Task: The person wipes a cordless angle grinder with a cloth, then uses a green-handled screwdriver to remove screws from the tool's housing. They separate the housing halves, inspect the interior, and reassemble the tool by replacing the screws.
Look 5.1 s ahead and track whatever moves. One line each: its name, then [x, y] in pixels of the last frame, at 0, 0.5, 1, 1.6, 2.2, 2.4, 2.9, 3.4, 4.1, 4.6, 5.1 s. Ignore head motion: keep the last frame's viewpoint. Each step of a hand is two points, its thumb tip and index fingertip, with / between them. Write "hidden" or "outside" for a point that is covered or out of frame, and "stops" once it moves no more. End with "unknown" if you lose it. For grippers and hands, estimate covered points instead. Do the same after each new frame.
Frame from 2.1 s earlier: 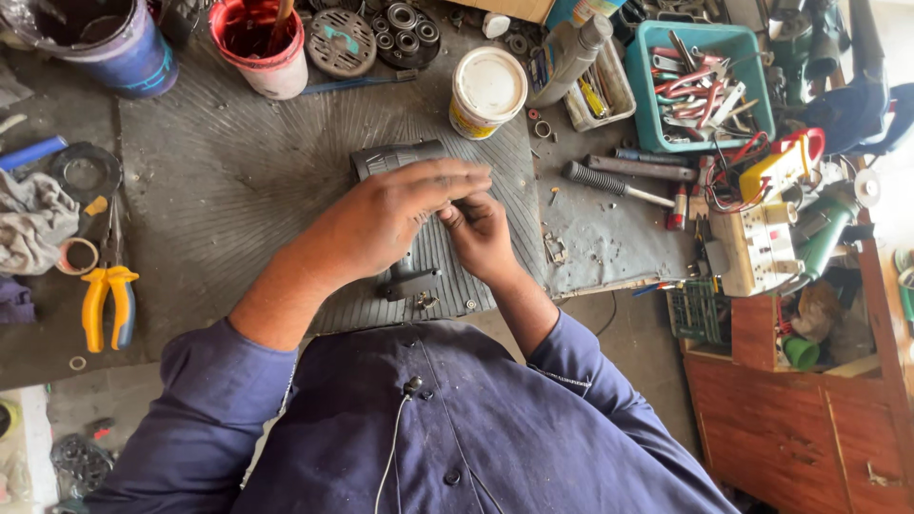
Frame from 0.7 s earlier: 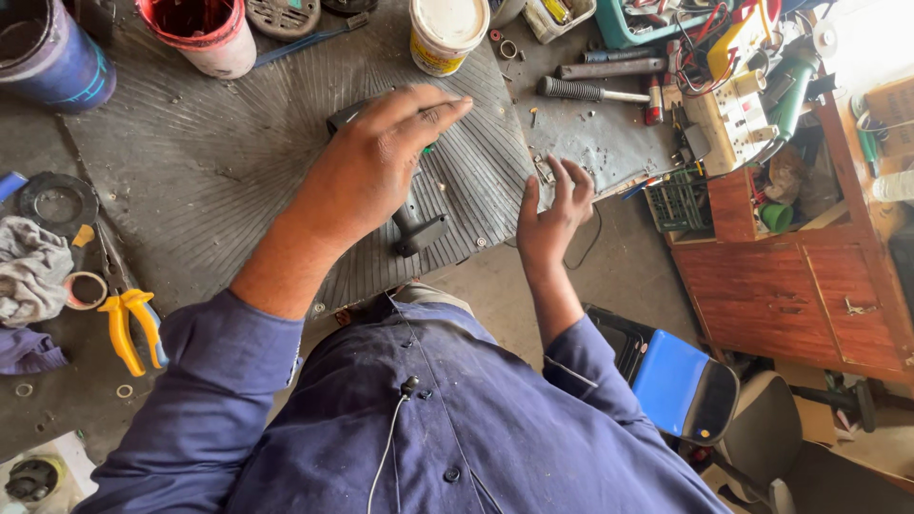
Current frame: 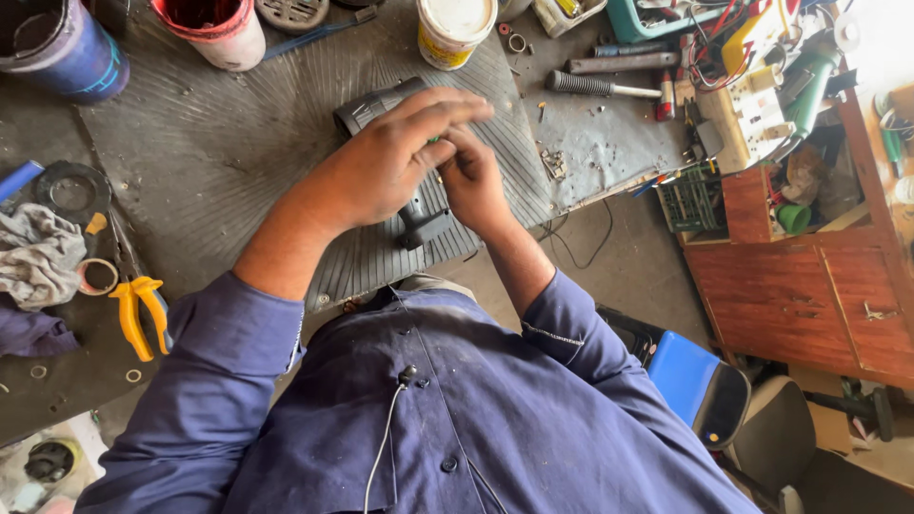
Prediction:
green-handled screwdriver: [434, 141] [467, 108] [471, 112] [463, 102] [453, 140] [455, 151] [489, 151] [484, 158] [477, 166] [478, 160] [478, 154]
left hand: [449, 149]/[479, 98] [477, 117]/[512, 57] [515, 113]/[521, 52] [441, 173]/[435, 149] [451, 177]/[443, 165] [446, 182]/[439, 173] [435, 167]/[438, 150] [492, 172]/[507, 115] [530, 164]/[523, 125] [494, 165]/[515, 128] [516, 164]/[512, 124]
right hand: [426, 139]/[418, 124] [444, 135]/[439, 111] [452, 136]/[446, 113] [462, 131]/[449, 112] [458, 160]/[445, 155] [455, 171]/[446, 155] [514, 143]/[479, 177] [527, 100]/[417, 153] [458, 184]/[442, 168] [455, 160]/[437, 160] [456, 163]/[430, 157]

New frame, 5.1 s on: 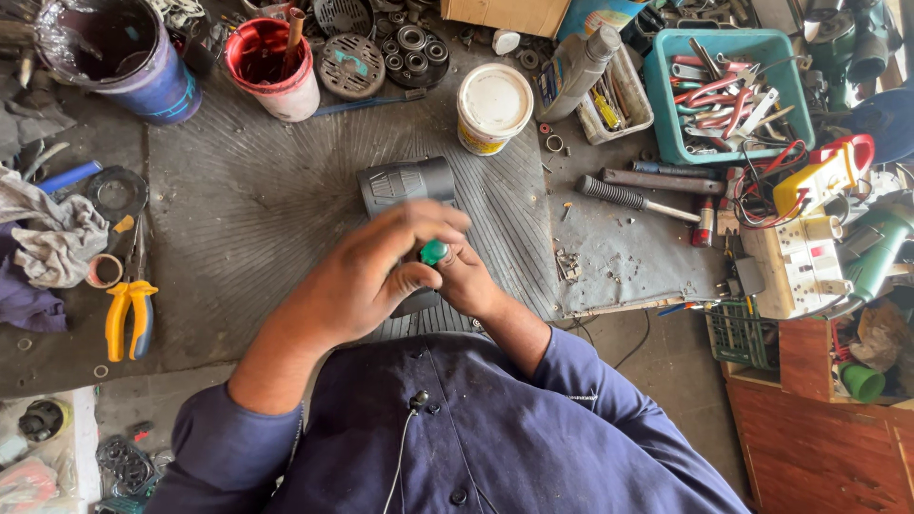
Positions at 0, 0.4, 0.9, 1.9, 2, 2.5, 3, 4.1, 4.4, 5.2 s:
green-handled screwdriver: [431, 253] [431, 251] [440, 262] [426, 247] [421, 245] [361, 215] [344, 234] hidden hidden [351, 241]
left hand: [445, 278]/[444, 238] [448, 278]/[448, 235] [451, 281]/[456, 244] [428, 267]/[433, 230] [429, 267]/[422, 230] [380, 238]/[370, 230] [368, 243]/[365, 239] [320, 233]/[324, 218] [298, 240]/[304, 231] [360, 263]/[354, 223]
right hand: [423, 253]/[401, 240] [419, 254]/[401, 245] [427, 251]/[405, 237] [416, 270]/[409, 249] [416, 268]/[409, 249] [426, 248]/[414, 236] [426, 237]/[412, 227] [342, 220]/[333, 228] [333, 214]/[332, 240] [338, 256]/[353, 201]

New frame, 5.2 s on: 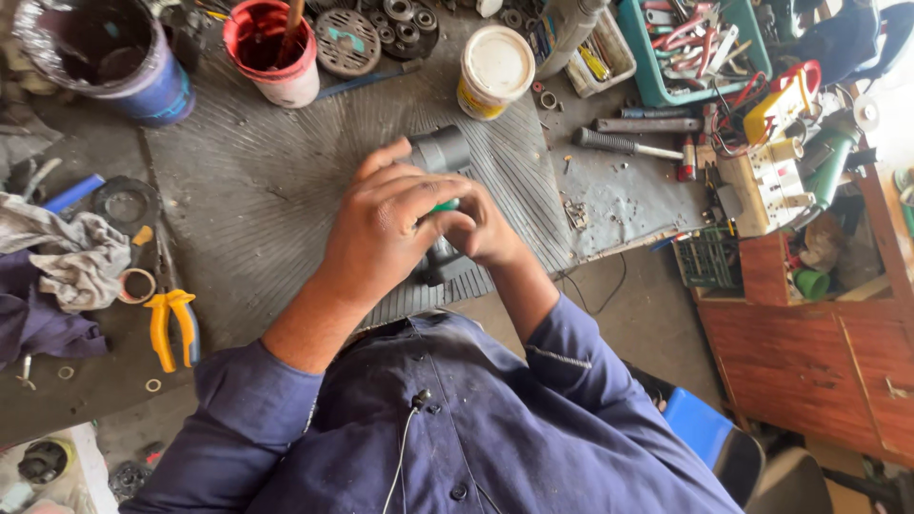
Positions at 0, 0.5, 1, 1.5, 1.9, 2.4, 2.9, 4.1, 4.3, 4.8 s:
green-handled screwdriver: [446, 207] [445, 221] [452, 211] [465, 198] [477, 187] [470, 206] [464, 206] [462, 201] [456, 203] [477, 174]
left hand: [467, 224]/[461, 188] [451, 241]/[477, 211] [445, 225]/[476, 192] [477, 220]/[506, 181] [510, 208]/[534, 166] [536, 222]/[511, 175] [512, 212]/[467, 195] [378, 300]/[367, 285] [461, 238]/[460, 203] [440, 198]/[436, 209]
right hand: [430, 224]/[429, 172] [426, 219]/[415, 198] [455, 202]/[430, 197] [456, 190]/[427, 194] [466, 214]/[435, 198] [456, 222]/[461, 215] [456, 228]/[456, 217] [459, 222]/[449, 225] [454, 222]/[444, 225] [459, 220]/[451, 209]

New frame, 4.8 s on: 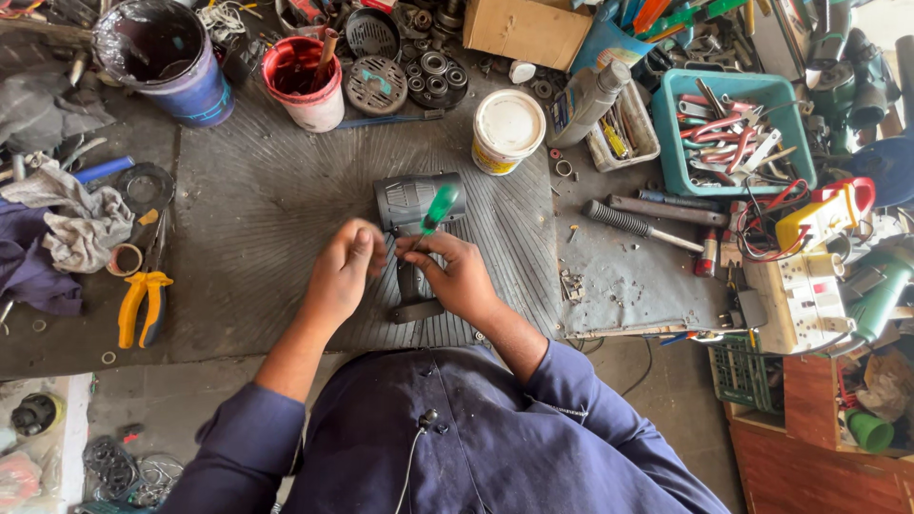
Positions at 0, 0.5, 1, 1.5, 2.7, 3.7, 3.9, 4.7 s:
green-handled screwdriver: [436, 214] [496, 200] [521, 216] [505, 260] [486, 290] hidden hidden [470, 280]
dark gray cordless power tool with red trigger: [416, 231] [416, 231] [416, 231] [416, 231] [424, 229] [421, 227] [423, 220] [405, 215]
left hand: [387, 229]/[385, 240] [411, 257]/[402, 265] [406, 259]/[399, 269] [426, 241]/[420, 246] [482, 294]/[509, 270] [453, 317]/[445, 292] [456, 303]/[455, 256] [483, 288]/[469, 270]
right hand: [409, 257]/[402, 243] [451, 236]/[444, 224] [472, 253]/[468, 242] [466, 290]/[459, 285] [469, 303]/[461, 272] [492, 281]/[498, 297] [489, 284]/[494, 300] [455, 289]/[475, 286]

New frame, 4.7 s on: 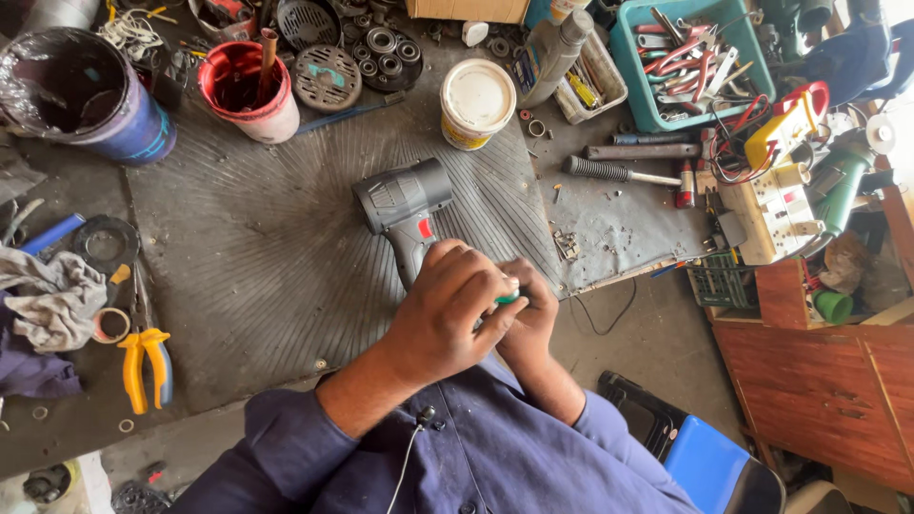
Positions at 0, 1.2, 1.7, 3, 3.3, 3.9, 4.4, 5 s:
green-handled screwdriver: [507, 296] hidden [452, 316] [469, 313] [460, 313] [448, 297] [445, 306] [446, 298]
dark gray cordless power tool with red trigger: [408, 227] [383, 240] [398, 232] [409, 241] stops
left hand: [520, 300]/[505, 287] [435, 330]/[456, 316] [449, 325]/[470, 296] [489, 345]/[474, 299] [492, 327]/[468, 285] [461, 320]/[463, 284] [449, 316]/[441, 298] [446, 326]/[442, 285]
right hand: [477, 292]/[495, 284] [427, 345]/[437, 307] [450, 320]/[438, 297] [444, 314]/[441, 295] [447, 317]/[446, 291] [432, 311]/[427, 299] [430, 313]/[425, 308] [432, 312]/[428, 301]

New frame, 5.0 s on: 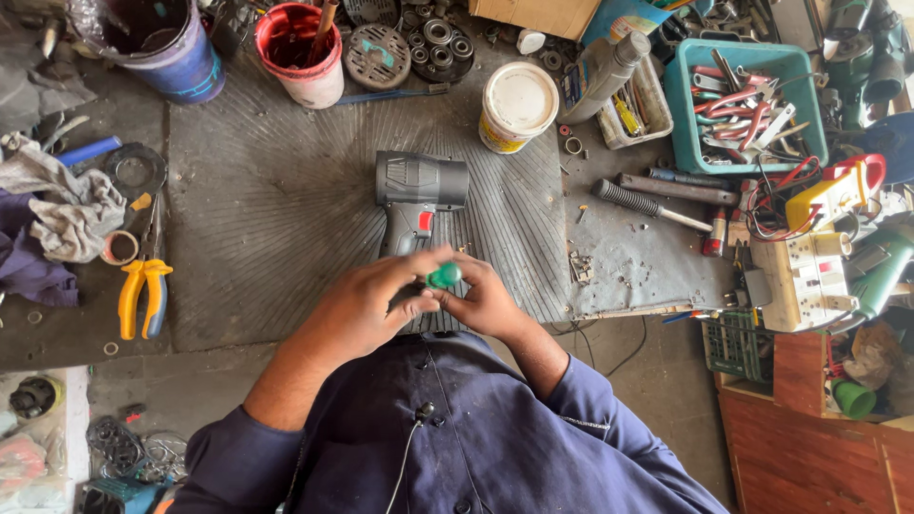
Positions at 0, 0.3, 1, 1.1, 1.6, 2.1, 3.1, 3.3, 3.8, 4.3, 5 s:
green-handled screwdriver: [441, 277] [336, 266] [321, 302] [314, 302] [346, 315] [297, 284] [294, 317] [293, 325] [320, 323] [347, 321] [336, 307]
dark gray cordless power tool with red trigger: [413, 216] [412, 215] [408, 214] [407, 215] [393, 215] [302, 199] [313, 224] [325, 222] [371, 224] [396, 220] [396, 217]
left hand: [436, 305]/[441, 263] [373, 274]/[373, 268] [342, 292]/[348, 288] [338, 294]/[347, 290] [338, 305]/[354, 297] [327, 308]/[328, 275] [274, 329]/[311, 309] [295, 337]/[296, 315] [304, 333]/[345, 321] [356, 341]/[371, 303] [337, 335]/[368, 273]
right hand: [427, 295]/[425, 282] [417, 306]/[417, 282] [412, 303]/[413, 281] [412, 303]/[412, 281] [398, 299]/[399, 278] [291, 283]/[272, 296] [346, 315]/[309, 277] [300, 350]/[330, 306] [344, 326]/[349, 298] [350, 327]/[372, 282] [359, 307]/[366, 298]

